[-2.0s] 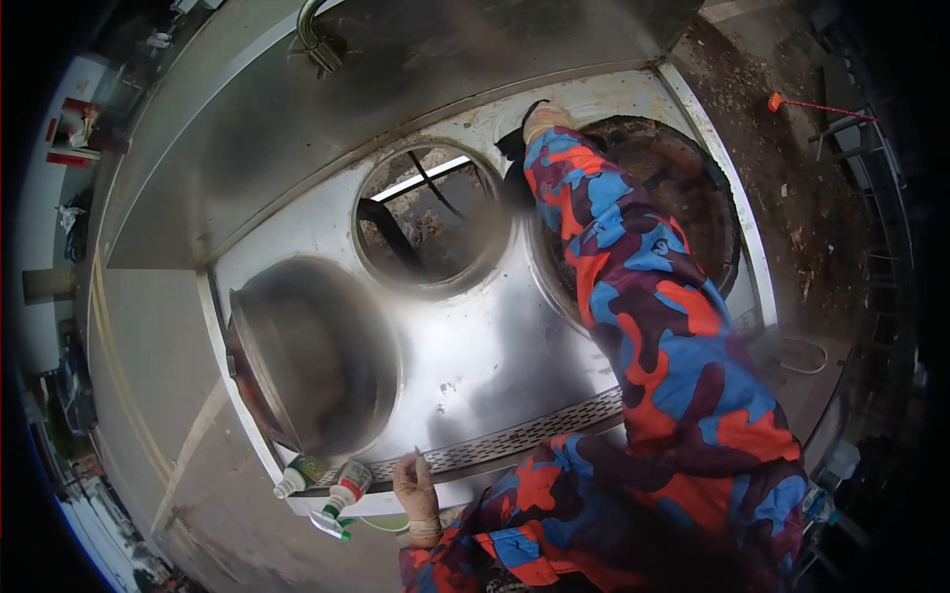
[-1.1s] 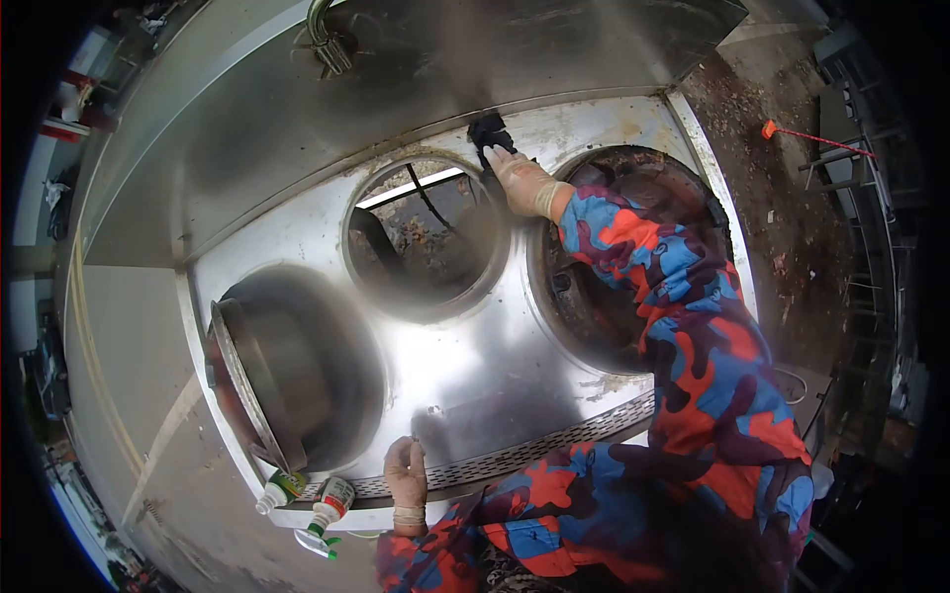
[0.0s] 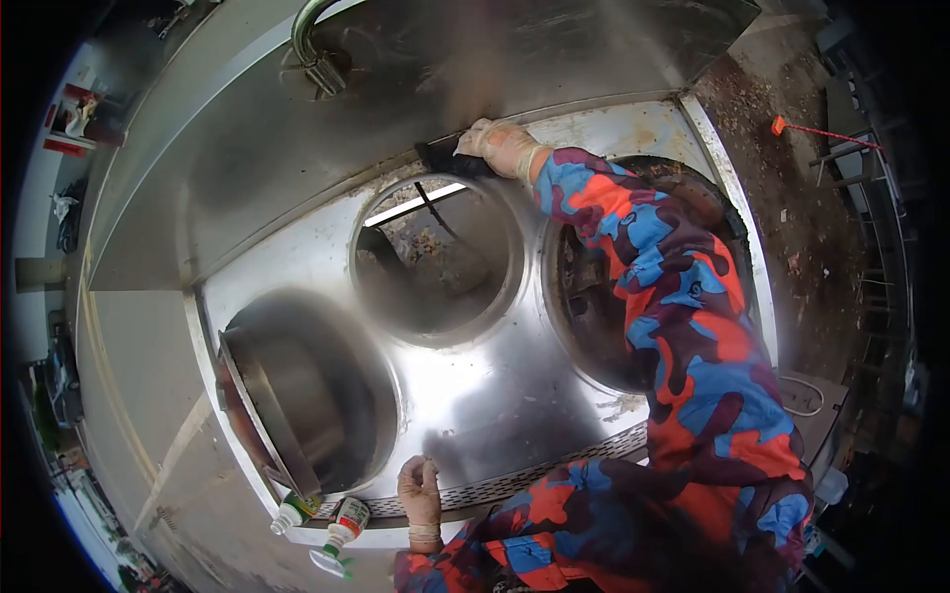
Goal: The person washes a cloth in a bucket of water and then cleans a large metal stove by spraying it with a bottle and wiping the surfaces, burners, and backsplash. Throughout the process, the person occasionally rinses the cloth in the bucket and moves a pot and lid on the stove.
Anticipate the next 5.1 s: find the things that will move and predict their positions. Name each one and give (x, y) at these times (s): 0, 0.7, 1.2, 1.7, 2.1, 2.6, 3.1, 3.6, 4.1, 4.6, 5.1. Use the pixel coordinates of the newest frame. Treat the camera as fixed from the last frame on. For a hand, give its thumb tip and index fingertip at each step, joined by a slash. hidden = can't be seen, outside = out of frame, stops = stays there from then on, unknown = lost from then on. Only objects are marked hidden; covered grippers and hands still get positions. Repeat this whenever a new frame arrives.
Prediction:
black cleaning cloth: (453, 157) (550, 139) (677, 134) (721, 160) (696, 167) (659, 104) (685, 114) (730, 187) (742, 216) (654, 136) (730, 204)
left hand: (430, 465)/(425, 459) (451, 453)/(445, 447) (462, 446)/(457, 441) (464, 440)/(456, 434) (494, 423)/(489, 418) (476, 423)/(471, 417) (489, 415)/(485, 407) (500, 416)/(496, 409) (490, 428)/(487, 420) (489, 417)/(485, 409) (498, 423)/(493, 414)
right hand: (480, 154)/(462, 153) (553, 154)/(543, 139) (688, 155)/(680, 138) (735, 161)/(727, 144) (712, 172)/(709, 169) (657, 113)/(656, 103) (697, 110)/(685, 91) (749, 214)/(736, 194) (749, 224)/(744, 217) (655, 140)/(648, 126) (743, 221)/(740, 216)

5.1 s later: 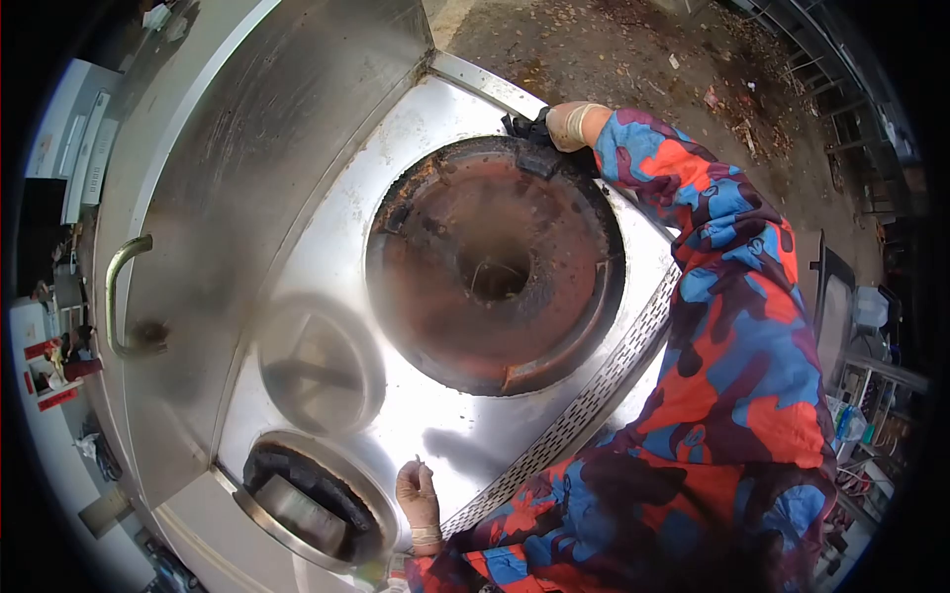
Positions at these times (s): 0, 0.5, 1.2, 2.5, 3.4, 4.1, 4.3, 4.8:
black cleaning cloth: (537, 133) (637, 237) (460, 110) outside (427, 43) (285, 113) (388, 41) (209, 283)
right hand: (561, 141)/(561, 134) (630, 234)/(635, 221) (471, 112)/(473, 105) outside (417, 38)/(447, 16) (299, 122)/(307, 67) (392, 28)/(418, 12) (205, 312)/(181, 304)

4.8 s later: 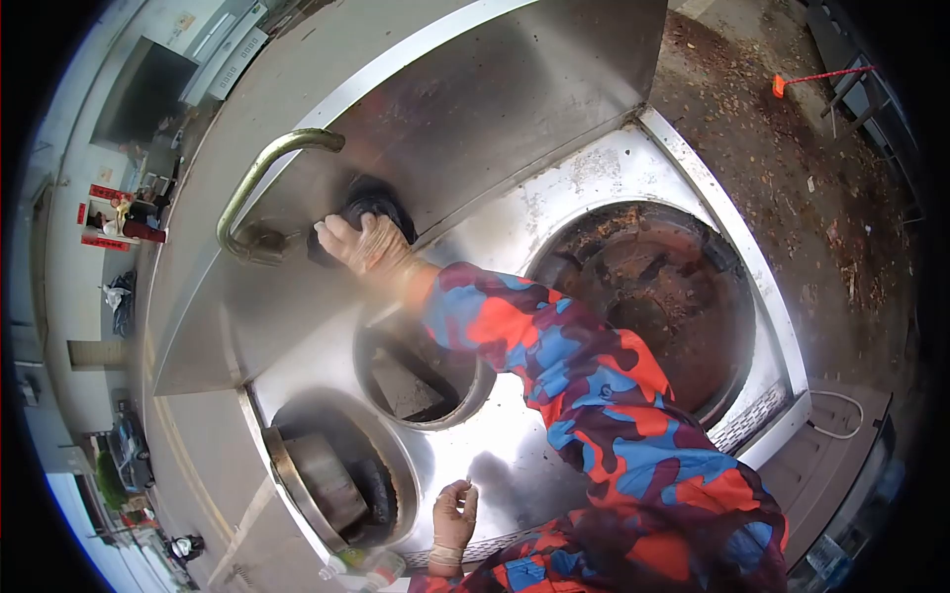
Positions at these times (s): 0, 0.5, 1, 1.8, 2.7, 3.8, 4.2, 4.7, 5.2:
black cleaning cloth: (365, 222) (500, 58) (381, 165) (500, 157) (298, 298) (512, 164) (561, 146) (402, 254) (344, 287)
left hand: (476, 493)/(469, 485) (482, 498)/(475, 490) (468, 504)/(460, 497) (478, 501)/(471, 494) (453, 518)/(445, 510) (472, 507)/(466, 501) (473, 509)/(467, 502) (461, 513)/(455, 505) (453, 525)/(445, 520)
right hand: (346, 248)/(323, 227) (474, 61)/(528, 22) (356, 171)/(329, 141) (486, 160)/(506, 126) (309, 304)/(292, 280) (500, 153)/(508, 144) (530, 135)/(535, 132) (375, 274)/(383, 267) (373, 304)/(377, 291)

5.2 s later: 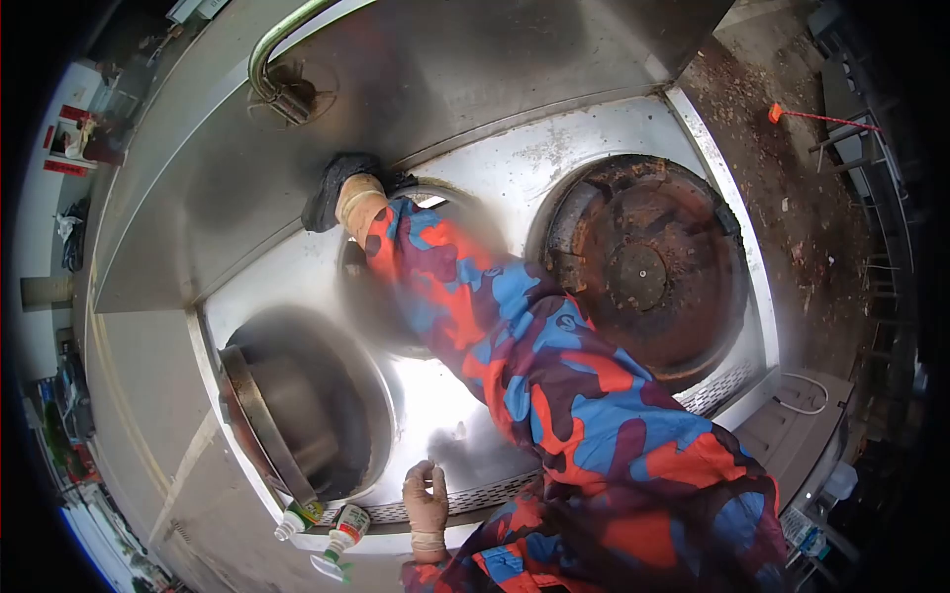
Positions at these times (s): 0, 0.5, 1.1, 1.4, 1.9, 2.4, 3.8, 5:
black cleaning cloth: (341, 187) (628, 104) (545, 136) (490, 191) (488, 190) (491, 274) (547, 442) (380, 589)
left hand: (440, 472)/(431, 465) (471, 452)/(465, 446) (482, 447)/(475, 439) (464, 468)/(456, 459) (470, 497)/(460, 486) (467, 531)/(460, 521) outside outside
right hand: (372, 209)/(376, 197) (624, 111)/(635, 109) (550, 158)/(557, 119) (505, 213)/(497, 192) (475, 224)/(502, 182) (497, 305)/(508, 267) (539, 465)/(566, 436) outside/(378, 583)

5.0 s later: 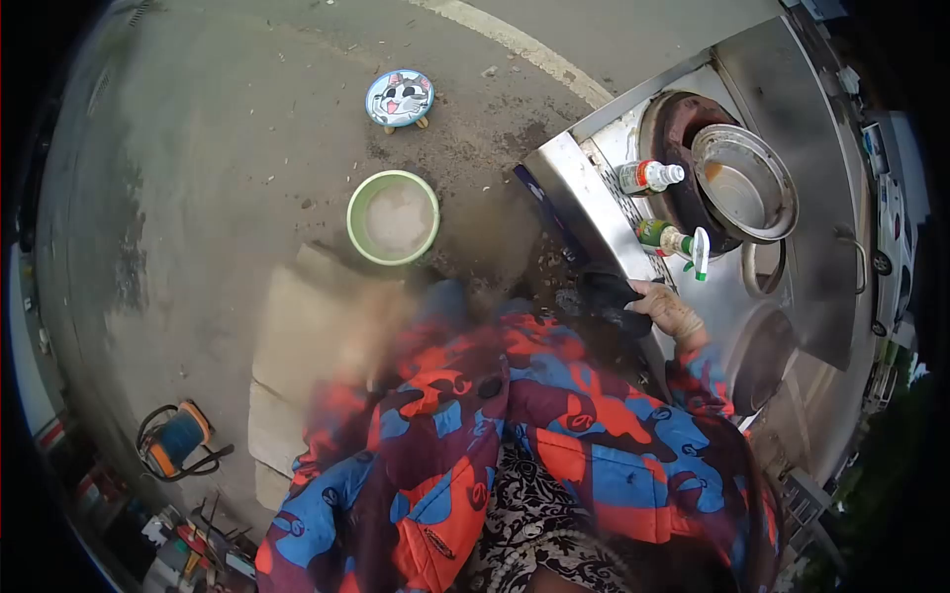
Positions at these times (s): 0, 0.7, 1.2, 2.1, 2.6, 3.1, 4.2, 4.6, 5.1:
black cleaning cloth: (606, 296) (401, 217) (404, 221) (394, 224) (403, 216) (391, 233) (387, 227) (396, 227) (400, 219)
left hand: (398, 302)/(395, 290) (382, 255)/(379, 253) (386, 238)/(387, 237) (383, 222)/(389, 220) (377, 229)/(380, 240) (393, 231)/(397, 226) (371, 221)/(385, 216) (386, 220)/(392, 213) (376, 229)/(383, 238)
right hand: (628, 307)/(620, 292) (402, 223)/(408, 216) (404, 212)/(406, 208) (386, 214)/(393, 212) (404, 216)/(408, 215) (378, 220)/(379, 228) (388, 231)/(385, 231) (396, 221)/(397, 218) (398, 214)/(398, 216)

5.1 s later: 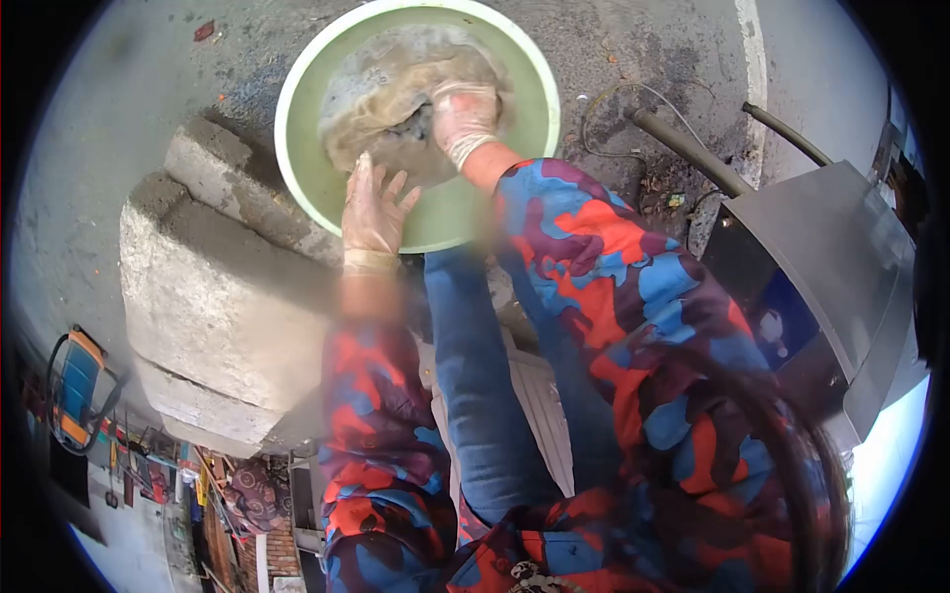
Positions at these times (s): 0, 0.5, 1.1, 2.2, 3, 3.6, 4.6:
black cleaning cloth: (422, 122) (425, 198) (461, 202) (440, 173) (459, 269) (445, 199) (471, 524)
left hand: (361, 158)/(366, 161) (374, 160)/(441, 158) (457, 237)/(473, 201) (467, 197)/(447, 182) (512, 349)/(521, 255) (483, 249)/(466, 222) (578, 483)/(642, 567)
right hand: (421, 110)/(417, 110) (451, 304)/(449, 301) (480, 147)/(455, 137) (434, 167)/(433, 158) (415, 258)/(396, 238) (427, 189)/(429, 171) (513, 521)/(440, 517)

